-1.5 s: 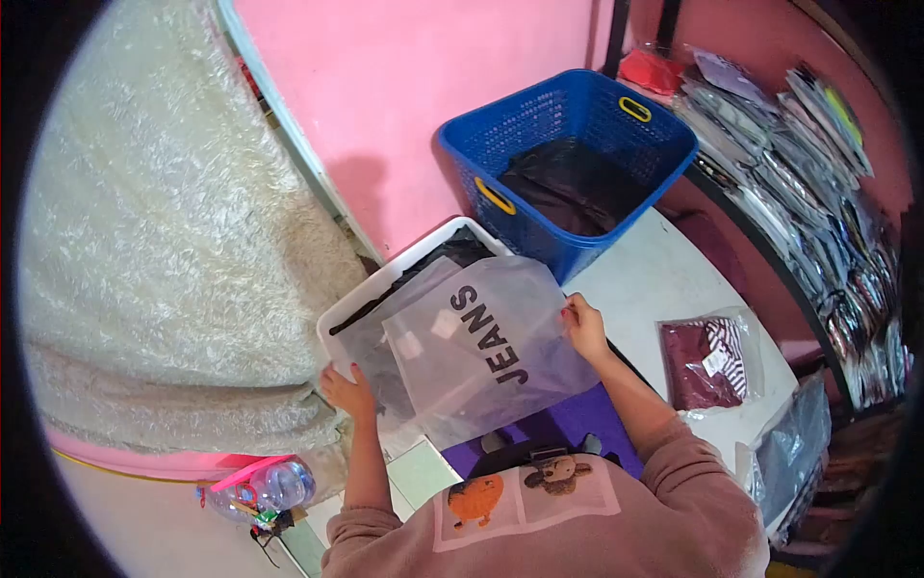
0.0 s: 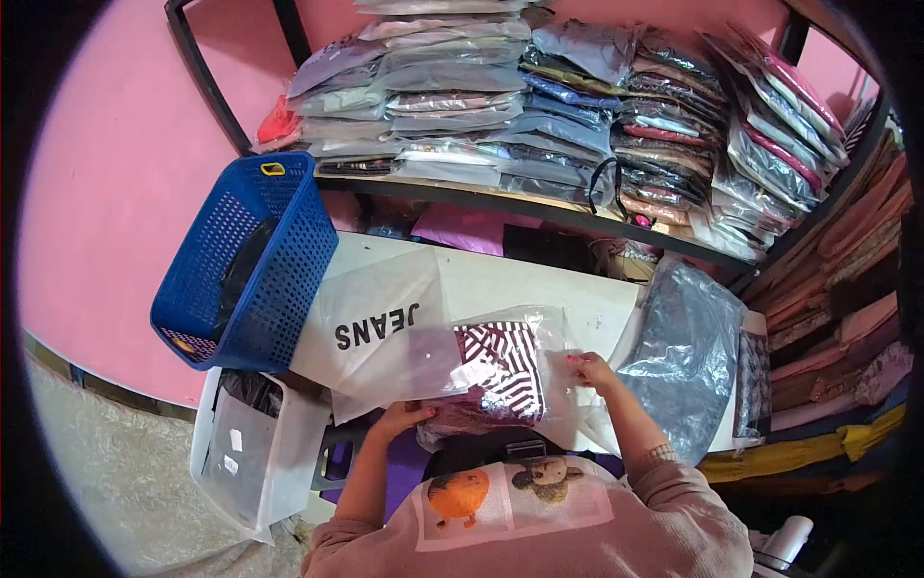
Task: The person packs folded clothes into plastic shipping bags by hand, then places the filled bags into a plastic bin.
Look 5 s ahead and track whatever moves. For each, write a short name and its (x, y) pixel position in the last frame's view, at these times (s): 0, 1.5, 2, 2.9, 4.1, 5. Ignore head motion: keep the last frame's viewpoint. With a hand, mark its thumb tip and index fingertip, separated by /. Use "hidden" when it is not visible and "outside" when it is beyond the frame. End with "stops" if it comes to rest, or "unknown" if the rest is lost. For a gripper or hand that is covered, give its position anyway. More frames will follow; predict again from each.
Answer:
maroon garment with white stripes: (479, 376) (679, 314) (518, 360) (511, 363) (518, 343) (523, 339)
clear plastic garment bag: (498, 368) (532, 379) (516, 367) stops
left hand: (424, 402)/(421, 393) (488, 398)/(486, 401) (412, 410)/(401, 378) (402, 401)/(398, 397) (414, 406)/(412, 403) (421, 377)/(420, 362)
right hand: (569, 360)/(572, 365) (693, 303)/(698, 280) (582, 377)/(593, 364) (542, 352)/(556, 328) (534, 366)/(533, 323) (547, 334)/(547, 308)

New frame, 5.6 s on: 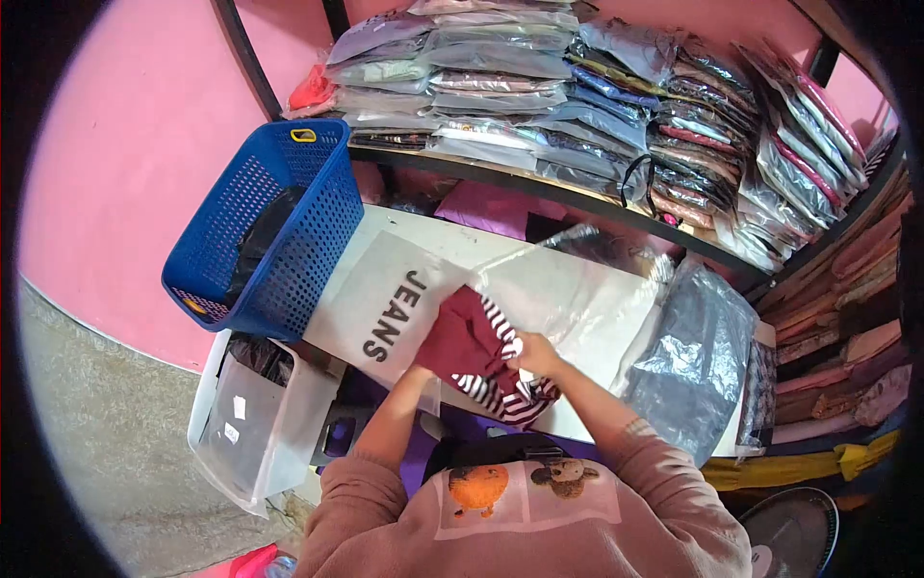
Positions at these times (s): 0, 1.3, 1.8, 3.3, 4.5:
frosted plastic bag printed JEANS: (397, 315) (397, 284) (392, 288) (427, 256) (437, 306)
maroon garment with white stripes: (485, 354) (438, 328) (433, 326) (454, 292) (451, 289)
left hand: (456, 350)/(457, 320) (405, 363)/(386, 335) (403, 370)/(371, 361) (316, 228)/(341, 237) (449, 329)/(435, 302)
right hand: (512, 364)/(505, 335) (454, 310)/(452, 311) (484, 315)/(488, 303) (523, 164)/(526, 167) (476, 321)/(483, 290)

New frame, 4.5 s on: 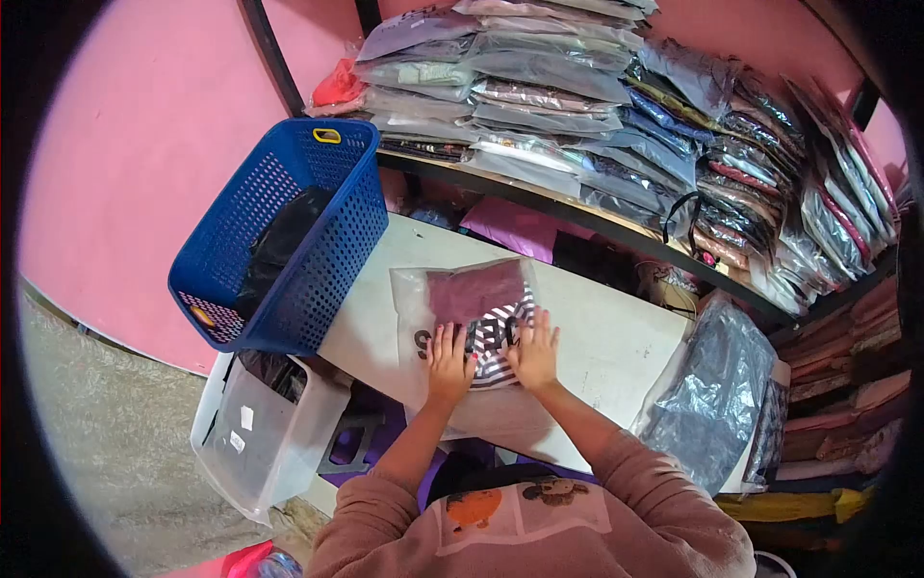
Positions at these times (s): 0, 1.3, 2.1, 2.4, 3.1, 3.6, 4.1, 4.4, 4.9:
frosted plastic bag printed JEANS: (465, 335) (473, 345) (495, 364) (493, 360) (489, 339) (505, 355) (508, 288) (504, 320) (493, 353)
maroon garment with white stripes: (481, 318) (483, 324) (494, 338) (489, 334) (490, 327) (505, 344) (497, 286) (489, 325) (487, 363)
left hand: (477, 360)/(464, 331) (436, 445)/(437, 450) (462, 470)/(460, 471) (467, 382)/(451, 355) (491, 368)/(476, 331) (488, 305)/(476, 293) (414, 332)/(422, 321) (407, 330)/(410, 321) (427, 332)/(424, 331)
right hand: (505, 353)/(515, 321) (454, 453)/(453, 449) (594, 414)/(592, 404) (526, 370)/(528, 337) (504, 359)/(503, 324) (585, 381)/(595, 377) (605, 367)/(603, 358) (577, 357)/(586, 349) (567, 347)/(569, 346)

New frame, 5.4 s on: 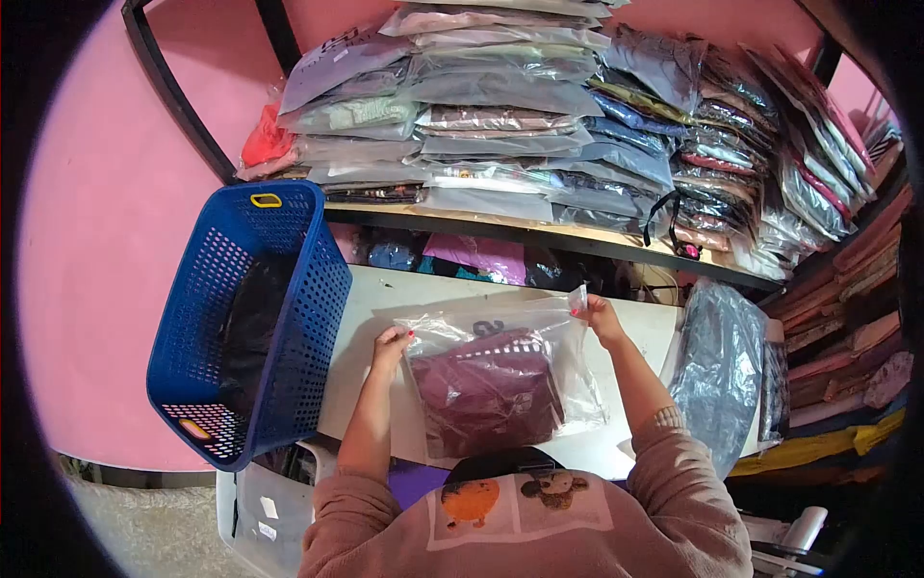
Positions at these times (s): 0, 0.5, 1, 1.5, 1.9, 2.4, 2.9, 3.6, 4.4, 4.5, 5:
frosted plastic bag printed JEANS: (498, 376) (504, 393) (504, 395) (501, 392) (501, 392) (501, 391) (499, 402) (532, 385) (525, 379) (525, 376) (525, 364)
maroon garment with white stripes: (485, 393) (494, 407) (494, 402) (498, 398) (500, 396) (501, 395) (497, 410) (522, 380) (516, 379) (516, 377) (516, 356)
left hand: (411, 336)/(408, 333) (418, 392)/(422, 391) (480, 384)/(475, 357) (473, 388)/(449, 357) (473, 391)/(448, 358) (475, 390)/(450, 359) (509, 451)/(499, 403) (509, 472)/(525, 453) (508, 465)/(508, 456) (498, 451)/(498, 452) (501, 430)/(483, 422)
right hand: (574, 315)/(573, 308) (589, 367)/(580, 364) (486, 382)/(485, 355) (522, 364)/(532, 335) (534, 372)/(545, 339) (534, 372)/(543, 339) (560, 386)/(565, 356) (581, 444)/(578, 428) (588, 423)/(575, 415) (586, 413)/(580, 403) (570, 385)/(571, 377)

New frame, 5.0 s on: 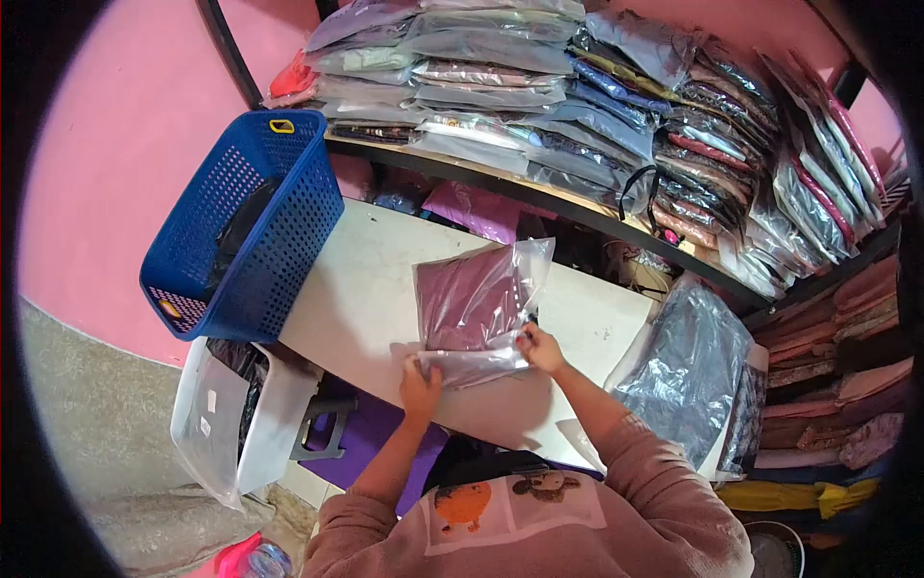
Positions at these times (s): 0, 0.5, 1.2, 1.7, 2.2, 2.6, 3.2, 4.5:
frosted plastic bag printed JEANS: (476, 311) (482, 316) (469, 328) (469, 325) (470, 313) (469, 315) (468, 317) (482, 363)
maroon garment with white stripes: (469, 301) (472, 316) (462, 323) (461, 322) (463, 315) (462, 316) (462, 318) (482, 366)
left hand: (438, 369)/(423, 357) (498, 414)/(504, 399) (509, 424)/(536, 398) (489, 413)/(504, 394) (472, 347)/(470, 348) (478, 376)/(498, 346) (471, 384)/(484, 350) (410, 352)/(413, 334)
right hand: (519, 344)/(523, 338) (527, 315)/(542, 308) (484, 338)/(484, 297) (503, 360)/(491, 355) (509, 327)/(497, 351) (510, 372)/(497, 371) (512, 363)/(512, 351) (558, 334)/(541, 326)

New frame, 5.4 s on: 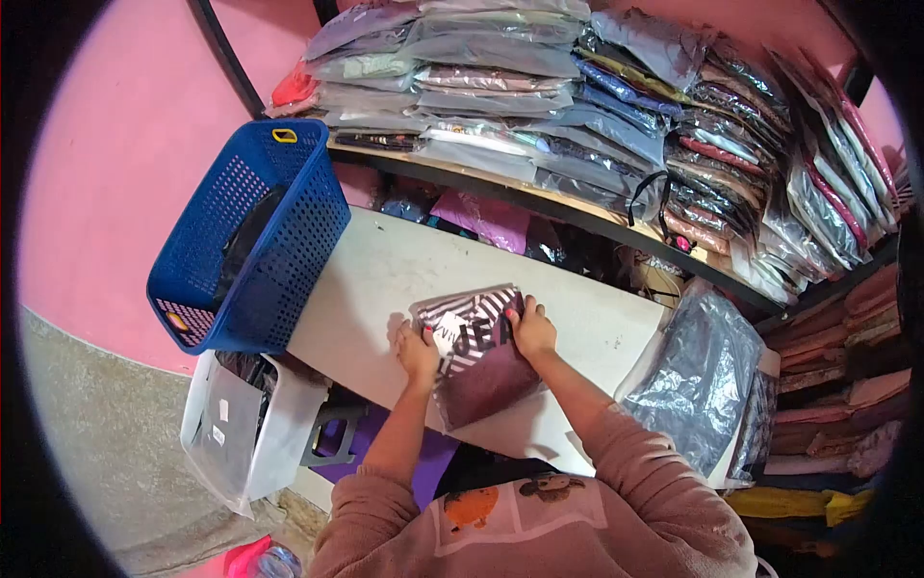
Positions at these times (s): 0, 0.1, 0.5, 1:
left hand: (431, 327)/(415, 319) (450, 332)/(431, 310) (469, 339)/(452, 311) (471, 340)/(452, 311)
right hand: (508, 313)/(529, 300) (494, 324)/(514, 297) (477, 336)/(478, 302) (477, 335)/(480, 302)

